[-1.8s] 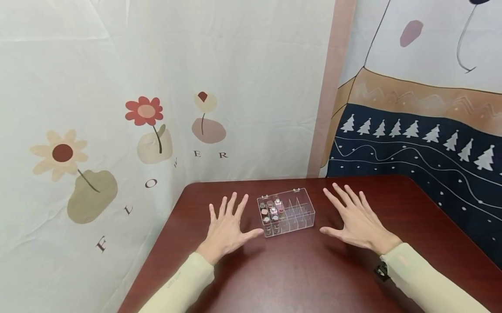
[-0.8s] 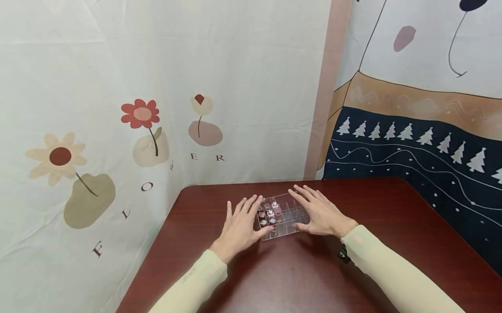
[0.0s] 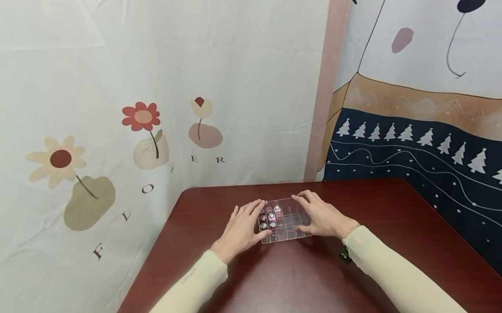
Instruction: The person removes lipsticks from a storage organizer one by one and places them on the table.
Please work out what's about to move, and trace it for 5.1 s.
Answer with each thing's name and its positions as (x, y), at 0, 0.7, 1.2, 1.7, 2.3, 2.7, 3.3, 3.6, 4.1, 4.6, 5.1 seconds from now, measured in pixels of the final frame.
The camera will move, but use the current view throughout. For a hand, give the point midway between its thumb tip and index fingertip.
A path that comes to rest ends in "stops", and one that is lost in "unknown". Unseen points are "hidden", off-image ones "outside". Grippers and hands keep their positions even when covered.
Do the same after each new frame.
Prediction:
silver-topped lipstick: (274, 230) (275, 238) (276, 238) (276, 238) (276, 238) (276, 238) (276, 236) (276, 236) (275, 231) (271, 223) (265, 217)
left hand: (261, 217) (263, 224) (265, 225) (269, 226) (270, 233) (270, 234) (270, 235) (270, 234) (268, 228) (264, 220) (257, 211)
right hand: (287, 213) (292, 222) stops

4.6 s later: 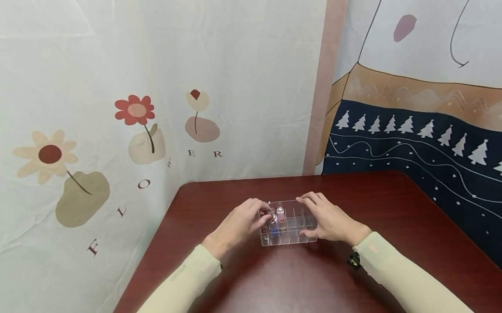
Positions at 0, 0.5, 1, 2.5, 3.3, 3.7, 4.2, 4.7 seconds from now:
silver-topped lipstick: (270, 218) (263, 212) (254, 207) (248, 213) stops
left hand: (263, 216) (255, 207) (245, 198) (241, 205) (241, 209) (241, 209) (240, 209) (245, 208)

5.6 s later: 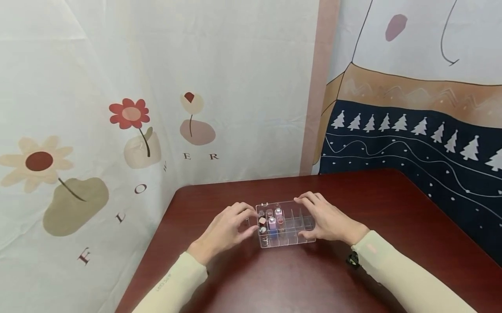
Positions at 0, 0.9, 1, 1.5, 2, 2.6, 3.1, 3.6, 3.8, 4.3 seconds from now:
silver-topped lipstick: (264, 236) (264, 236) (264, 236) (264, 236) (264, 236) (265, 233) (265, 230) (264, 228) (264, 227) (262, 223)
left hand: (250, 224) (258, 230) (258, 230) (261, 231) (261, 232) (259, 231) (258, 228) (258, 227) (258, 226) (256, 223)

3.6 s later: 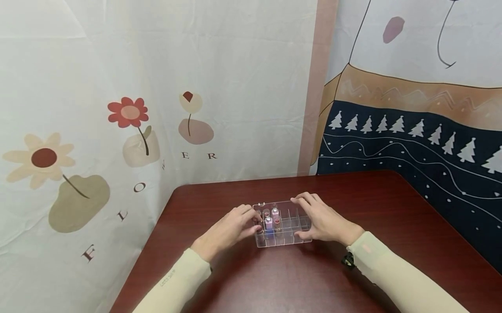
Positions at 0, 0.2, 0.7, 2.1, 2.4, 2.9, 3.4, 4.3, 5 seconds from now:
silver-topped lipstick: (260, 228) (260, 227) (258, 223) (246, 220) (242, 219) (237, 218) (234, 218) stops
left hand: (253, 227) (253, 226) (251, 223) (238, 213) (234, 213) (229, 212) stops

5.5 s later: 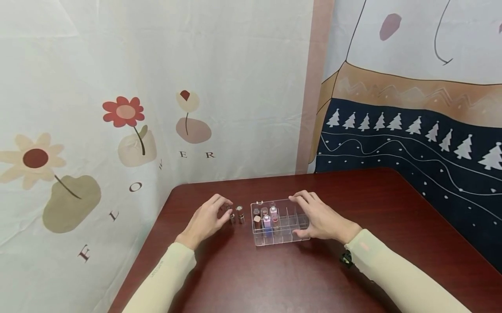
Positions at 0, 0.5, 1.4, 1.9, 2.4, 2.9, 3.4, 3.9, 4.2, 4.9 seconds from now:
left hand: (224, 209) (227, 207) (247, 217) (251, 221) (252, 222) (253, 222) (252, 221) (252, 221) (252, 220) (251, 217)

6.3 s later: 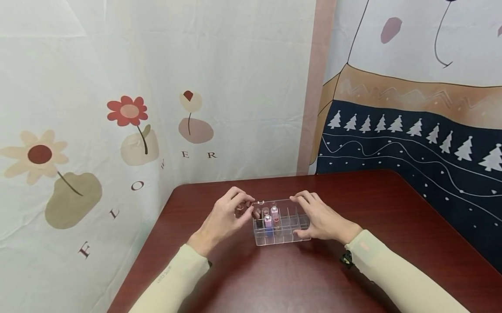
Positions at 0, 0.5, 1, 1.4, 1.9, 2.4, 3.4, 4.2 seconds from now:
red lipstick with gold top: (253, 210) (245, 211) (238, 212) (234, 214) (227, 214) (224, 215) stops
left hand: (245, 206) (238, 205) (230, 206) (226, 208) (220, 210) (216, 210) stops

